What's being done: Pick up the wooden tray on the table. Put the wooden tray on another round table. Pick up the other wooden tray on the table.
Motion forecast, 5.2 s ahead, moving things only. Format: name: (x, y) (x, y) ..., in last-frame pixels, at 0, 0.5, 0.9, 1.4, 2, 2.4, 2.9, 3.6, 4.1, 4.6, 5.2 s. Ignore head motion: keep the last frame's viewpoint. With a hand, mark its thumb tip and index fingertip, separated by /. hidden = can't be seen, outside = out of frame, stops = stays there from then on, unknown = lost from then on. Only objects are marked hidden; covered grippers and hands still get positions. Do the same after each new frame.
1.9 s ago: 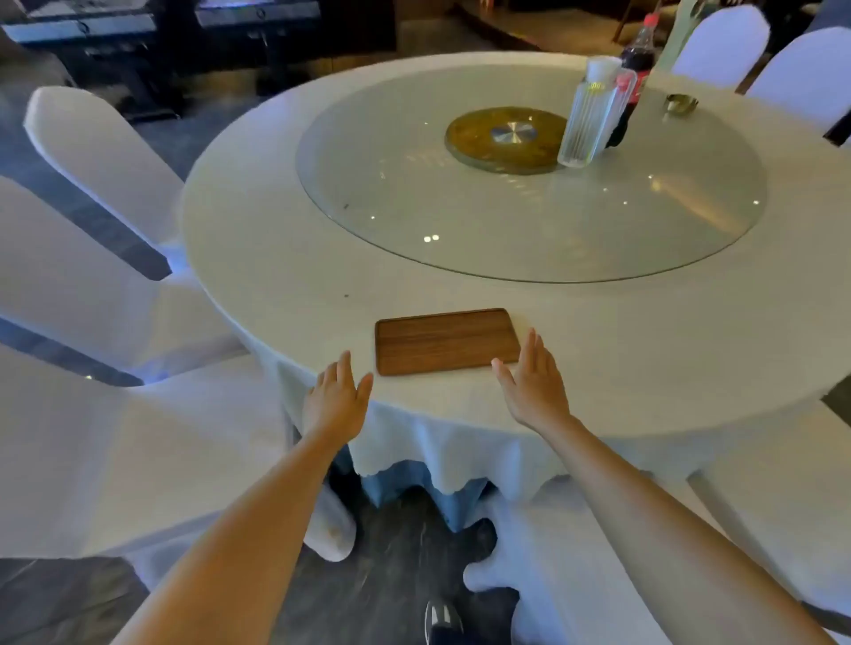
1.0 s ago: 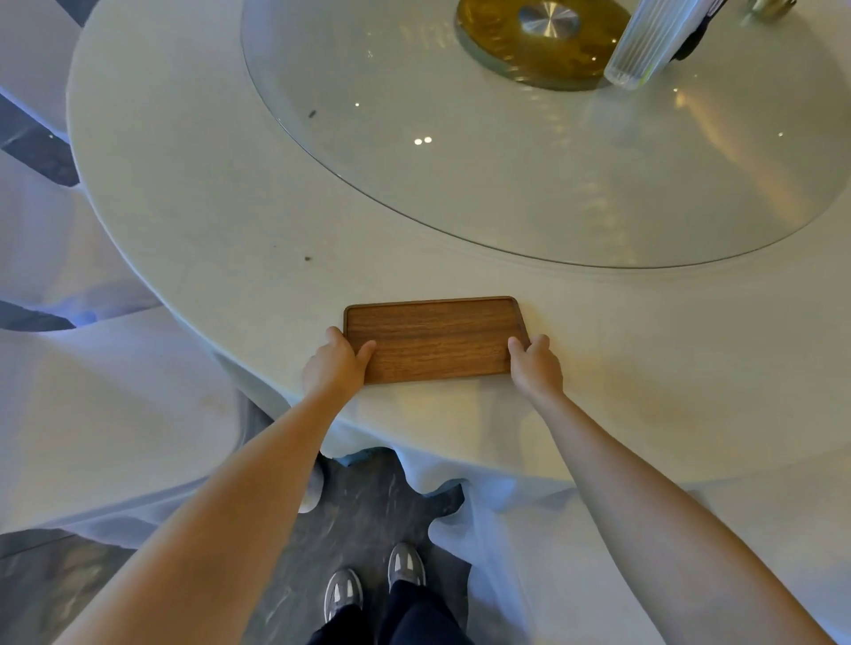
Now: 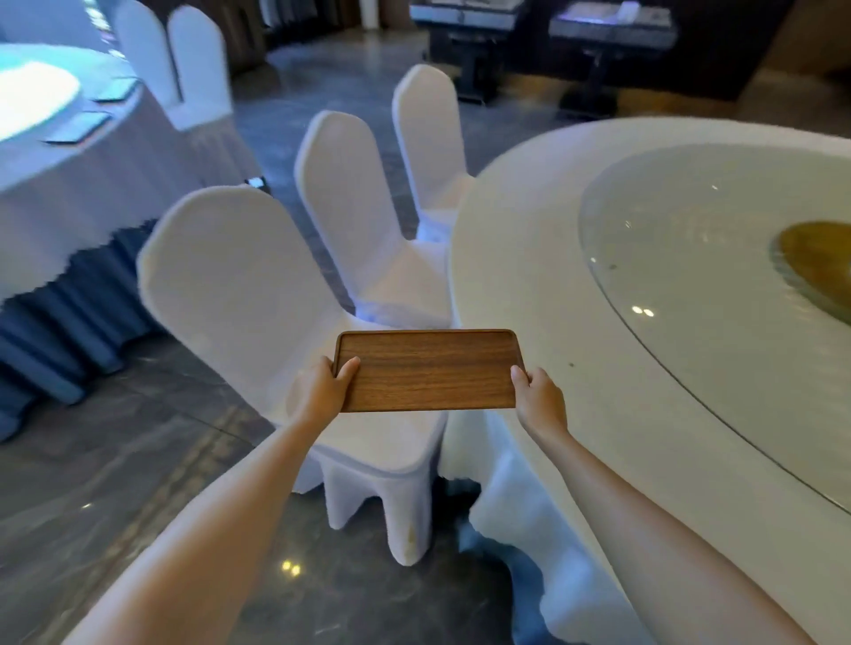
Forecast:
brown wooden tray: (428, 370) (113, 368) outside outside outside (53, 123) (105, 99) (85, 113) (86, 124) stops
left hand: (352, 354)/(335, 382) outside outside outside outside (5, 123)/(2, 139) (62, 104)/(63, 123) (50, 125)/(56, 142) (57, 138)/(64, 152) (56, 138)/(65, 151) (46, 116)/(53, 130)
right hand: (517, 366)/(521, 389) (227, 331)/(235, 353) (69, 328)/(85, 351) (10, 225)/(24, 243) (63, 155)/(74, 170) (108, 115)/(115, 128) (144, 85)/(152, 96) (109, 95)/(121, 106) (105, 110)/(115, 115) (104, 112)/(113, 115) (99, 95)/(109, 100)

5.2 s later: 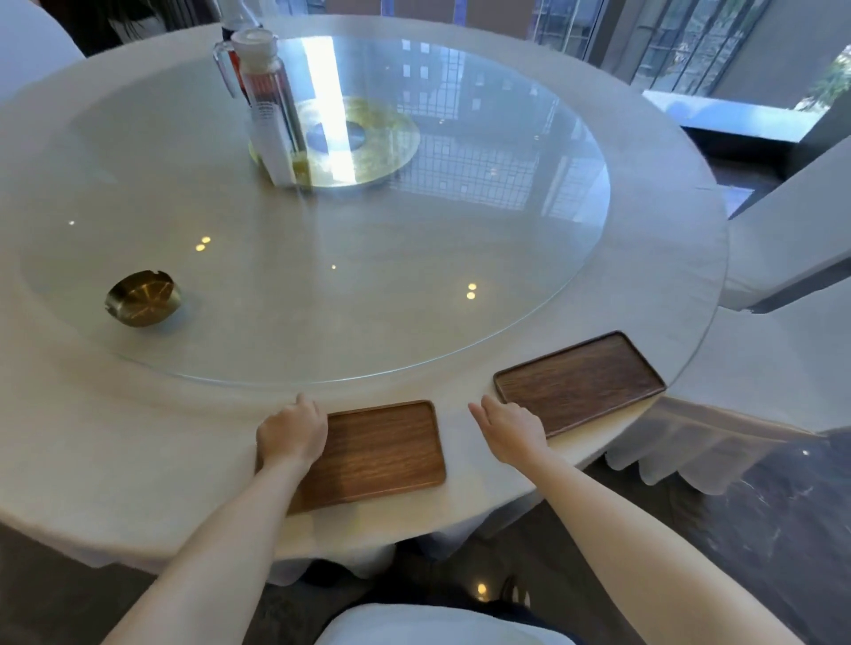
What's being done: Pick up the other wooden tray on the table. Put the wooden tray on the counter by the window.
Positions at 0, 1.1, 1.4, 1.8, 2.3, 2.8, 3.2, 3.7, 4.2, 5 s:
dark wooden tray: (580, 384) (570, 386) (561, 375) (477, 346) (358, 409) (348, 451) (348, 456) (346, 457) (348, 451) (609, 392)
left hand: (307, 397)/(300, 413) (512, 386)/(481, 403) (496, 374)/(469, 390) (392, 339)/(372, 355) (261, 403)/(251, 421) (254, 440)/(248, 451) (253, 449)/(250, 460) (258, 444)/(255, 460) (296, 447)/(275, 456) (562, 361)/(525, 372)
right hand: (476, 403)/(488, 419) (643, 353)/(640, 372) (629, 349)/(631, 369) (560, 326)/(569, 351) (445, 384)/(453, 415) (435, 428)/(444, 453) (430, 434)/(440, 456) (425, 434)/(442, 441) (420, 426)/(438, 442) (717, 415)/(707, 434)

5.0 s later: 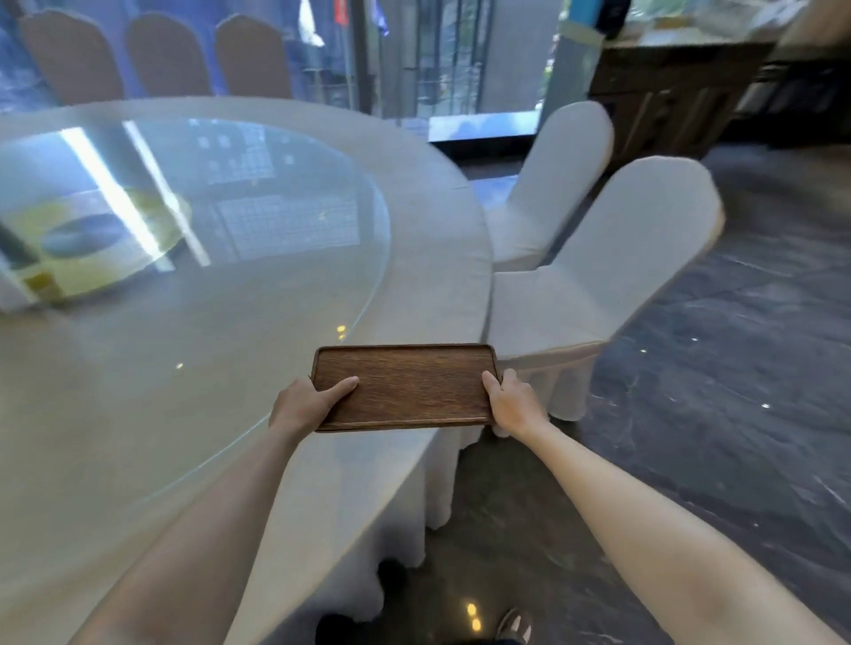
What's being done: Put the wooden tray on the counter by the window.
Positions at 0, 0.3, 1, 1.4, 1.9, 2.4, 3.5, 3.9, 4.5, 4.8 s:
dark wooden tray: (406, 386) (583, 312) (806, 244) outside outside (830, 120) (780, 65) (751, 55) (717, 37) (700, 30)
left hand: (356, 377)/(331, 402) (541, 295)/(512, 315) (774, 218)/(736, 230) (828, 151)/(806, 158) (842, 135)/(818, 146) (812, 109)/(787, 123) (771, 56)/(752, 68) (742, 48)/(728, 59) (711, 31)/(700, 40) (696, 23)/(685, 32)
right hand: (486, 367)/(494, 383) (669, 311)/(669, 330) outside outside outside outside (803, 62)/(804, 73) (771, 50)/(771, 60) (732, 32)/(730, 42) (712, 25)/(711, 35)

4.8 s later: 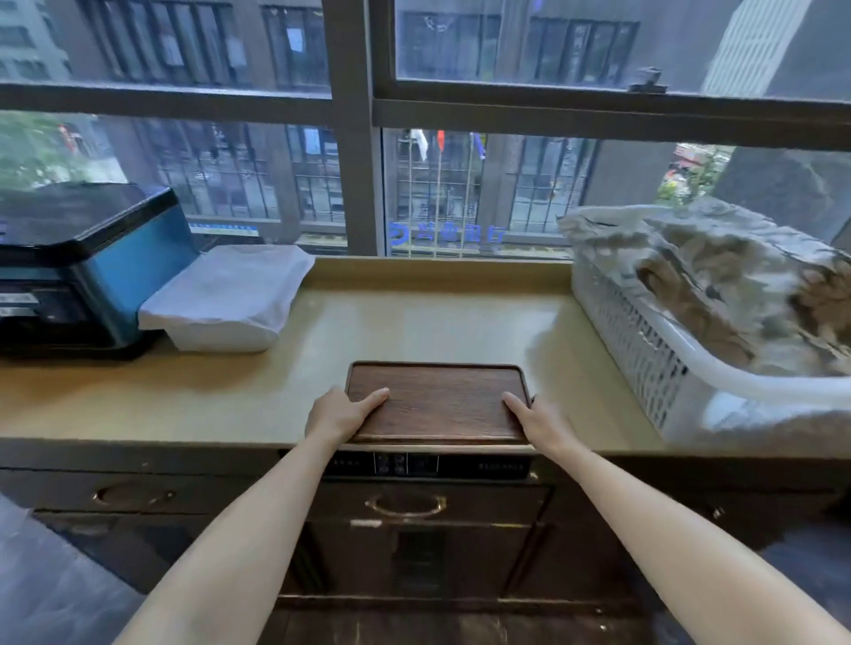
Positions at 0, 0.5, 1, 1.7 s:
dark wooden tray: (437, 402) (421, 315) (422, 293) (422, 291)
left hand: (388, 386)/(356, 404) (385, 303)/(363, 322) (392, 283)/(372, 298) (386, 275)/(367, 288)
right hand: (504, 391)/(520, 415) (472, 309)/(482, 326) (467, 289)/(475, 305) (469, 279)/(479, 293)

